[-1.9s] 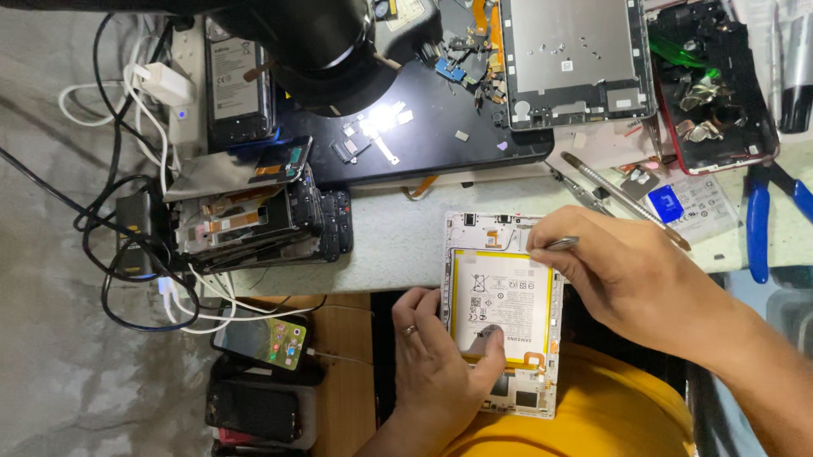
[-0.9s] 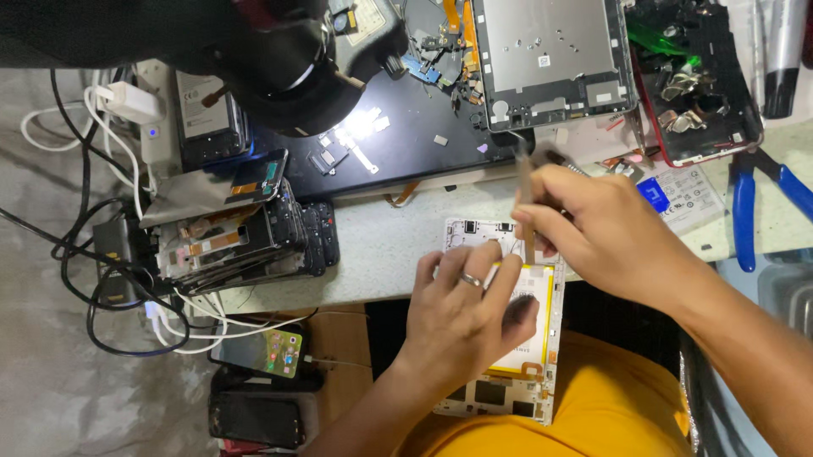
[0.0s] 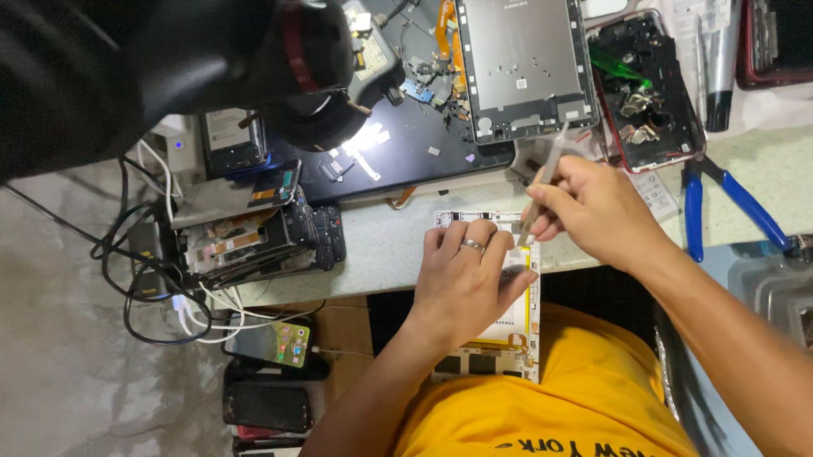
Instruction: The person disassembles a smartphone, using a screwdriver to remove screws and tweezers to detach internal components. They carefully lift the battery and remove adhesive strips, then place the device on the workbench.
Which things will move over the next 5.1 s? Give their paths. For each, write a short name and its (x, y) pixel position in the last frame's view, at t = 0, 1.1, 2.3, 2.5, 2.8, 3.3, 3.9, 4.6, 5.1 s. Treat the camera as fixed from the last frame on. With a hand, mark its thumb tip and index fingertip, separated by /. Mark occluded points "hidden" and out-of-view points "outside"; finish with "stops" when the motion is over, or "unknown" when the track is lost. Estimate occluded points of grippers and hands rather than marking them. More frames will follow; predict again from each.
opened white tablet with yellow-edged battery: (493, 302) (493, 294) (490, 280) (489, 278) (488, 279) (487, 281) (487, 278) (491, 278) (493, 267)
curved metal tweezers: (544, 183) (527, 180) (593, 218) (603, 237) (576, 267) (590, 249) (605, 259) (593, 258) (606, 287)
left hand: (531, 278)/(508, 244) (533, 284)/(496, 243) (528, 282)/(490, 238) (530, 280)/(490, 236) (532, 279)/(490, 236) (523, 271)/(492, 240) (521, 263)/(490, 241) (511, 261)/(489, 249) (514, 244)/(512, 236)
right hand: (536, 191)/(534, 197) (514, 197)/(520, 210) (568, 222)/(560, 221) (575, 232)/(568, 232) (554, 253)/(551, 245) (575, 245)/(566, 247) (578, 252)/(564, 252) (580, 254)/(570, 260) (580, 268)/(572, 264)

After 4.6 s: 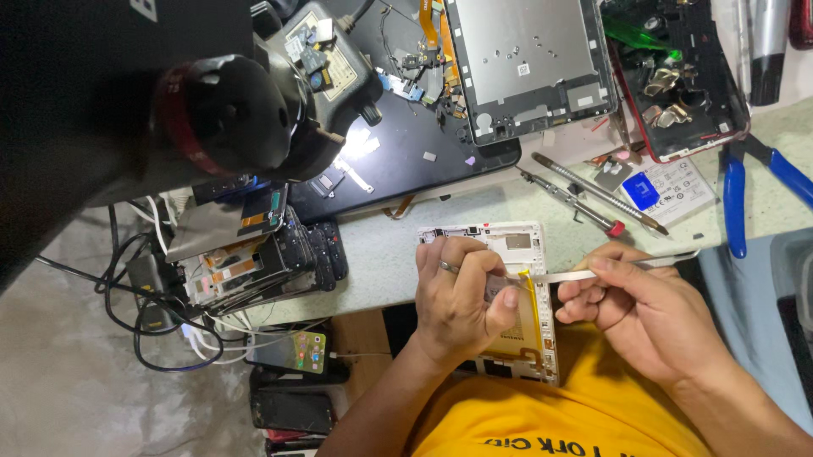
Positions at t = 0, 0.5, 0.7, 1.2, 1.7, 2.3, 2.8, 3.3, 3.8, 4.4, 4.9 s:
opened white tablet with yellow-edged battery: (495, 305) (496, 297) (494, 300) (499, 303) (492, 300) (495, 306) (496, 312) (497, 315) (498, 319) (472, 314) (479, 316)
curved metal tweezers: (619, 268) (630, 315) (634, 274) (642, 296) (626, 306) (628, 341) (640, 367) (638, 307) (640, 320) (629, 391) (567, 389)
left hand: (518, 287)/(494, 271) (520, 271)/(518, 261) (522, 277)/(515, 261) (511, 284)/(513, 269) (548, 307)/(503, 279) (498, 297)/(505, 283) (498, 302)/(506, 288) (498, 305)/(507, 293) (493, 315)/(503, 301) (526, 331)/(397, 271) (525, 360)/(408, 258)
right hand: (604, 262)/(592, 269) (600, 292)/(590, 284) (605, 264)/(589, 272) (607, 279)/(588, 284) (603, 294)/(581, 300) (607, 317)/(590, 318) (597, 337)/(586, 322) (602, 307)/(586, 320) (602, 314)/(585, 327) (582, 362)/(567, 351) (581, 411)/(579, 390)

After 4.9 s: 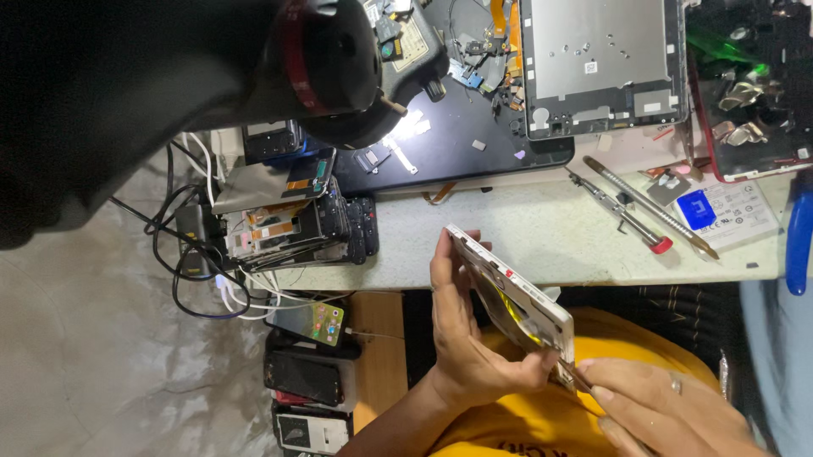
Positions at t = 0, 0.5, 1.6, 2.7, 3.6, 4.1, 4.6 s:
opened white tablet with yellow-edged battery: (511, 302) (504, 298) (529, 281) (524, 282) (522, 292) (539, 314) (542, 289)
curved metal tweezers: (589, 387) (658, 375) (607, 297) (558, 294) hidden hidden (720, 223)
left hand: (552, 351)/(446, 236) (540, 334)/(438, 245) (574, 325)/(533, 287) (569, 332)/(524, 290) (570, 358)/(532, 306) (562, 364)/(527, 314) (586, 311)/(547, 270)
right hand: (601, 411)/(603, 389) (655, 385)/(636, 333) (690, 352)/(625, 296) (619, 356)/(602, 289) (635, 328)/(638, 310) (650, 301)/(640, 282) (696, 250)/(699, 226)

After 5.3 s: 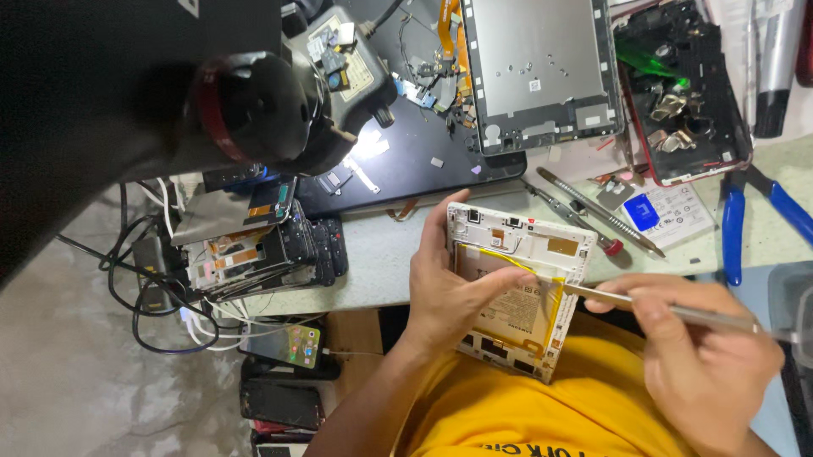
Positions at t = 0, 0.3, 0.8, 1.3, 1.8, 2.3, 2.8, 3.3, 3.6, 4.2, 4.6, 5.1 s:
curved metal tweezers: (668, 311) (653, 288) (678, 293) (666, 288) (672, 298) (647, 279) (672, 319) (635, 283) (670, 318) (638, 289) (664, 325) (642, 285)
left hand: (526, 276)/(471, 198) (523, 271)/(473, 207) (507, 258)/(472, 203) (495, 251)/(473, 203) (489, 244)/(469, 201) (492, 245)/(473, 205) (489, 242)/(469, 205) (489, 243)/(470, 209) (486, 238)/(466, 206) (487, 240)/(469, 209) (480, 234)/(462, 205) (484, 234)/(464, 208)
right hand: (644, 299)/(633, 295) (652, 280)/(633, 288) (675, 291)/(649, 291) (643, 285)/(624, 286) (655, 292)/(632, 287) (635, 270)/(618, 273) (644, 305)/(627, 293) (627, 275)/(618, 280) (646, 305)/(633, 295) (630, 285)/(621, 292) (637, 314)/(625, 298) (628, 282)/(614, 284)

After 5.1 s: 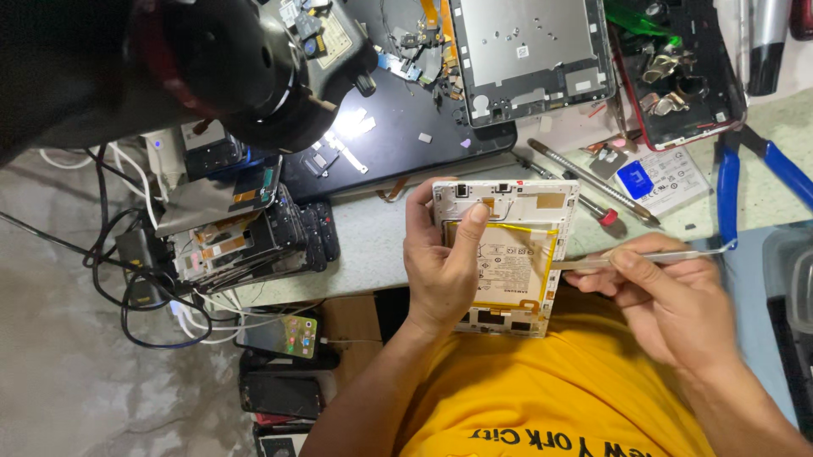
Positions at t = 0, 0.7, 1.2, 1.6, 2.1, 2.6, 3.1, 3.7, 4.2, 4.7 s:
opened white tablet with yellow-edged battery: (502, 258) (501, 254) (498, 250) (490, 251) (483, 250) (483, 240) stops
curved metal tweezers: (642, 260) (655, 272) (636, 265) (652, 281) (632, 267) (652, 290) (637, 270) (655, 290) (651, 292) (660, 304)
left hand: (477, 212)/(457, 187) (471, 207)/(452, 186) (470, 202)/(448, 180) (454, 201)/(435, 180) (448, 200)/(428, 179) (437, 197)/(422, 178) (427, 190)/(413, 174) (419, 191)/(409, 174) stops
right hand: (627, 258)/(613, 260) (623, 261)/(608, 262) (623, 262)/(610, 265) (621, 276)/(608, 271) (611, 266)/(598, 268) (618, 278)/(604, 273) (620, 264)/(611, 269) (617, 285)/(603, 283) (628, 280)/(612, 275) (634, 283)/(624, 274)

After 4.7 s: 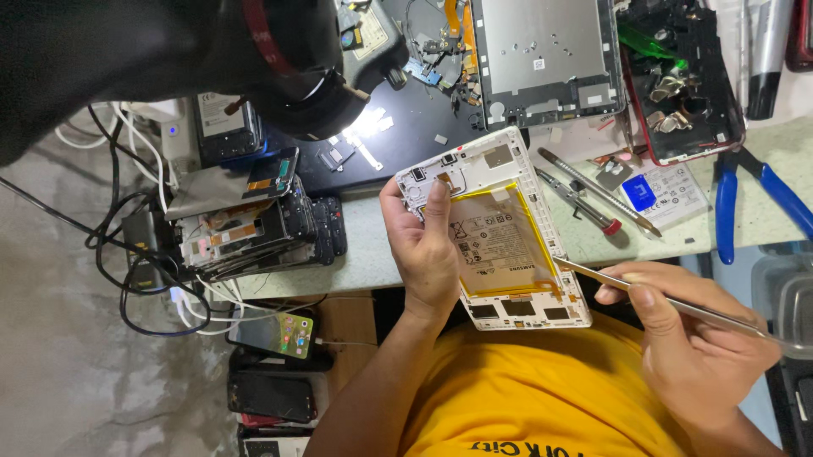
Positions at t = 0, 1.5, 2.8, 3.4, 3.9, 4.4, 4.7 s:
opened white tablet with yellow-edged battery: (493, 235) (496, 266) (477, 227) (477, 215) stops
curved metal tweezers: (667, 302) (617, 258) (652, 259) (631, 272) (618, 242) (617, 251) (632, 267)
left hand: (437, 188)/(427, 172) (444, 185)/(448, 168) (406, 178)/(408, 170) (399, 176)/(400, 168) (402, 174)/(405, 168) stops
right hand: (642, 282)/(632, 274) (582, 275)/(570, 272) (628, 248)/(607, 252) (605, 266)/(601, 252) (597, 233)/(585, 235) (592, 248)/(585, 246) (592, 261)/(583, 256)

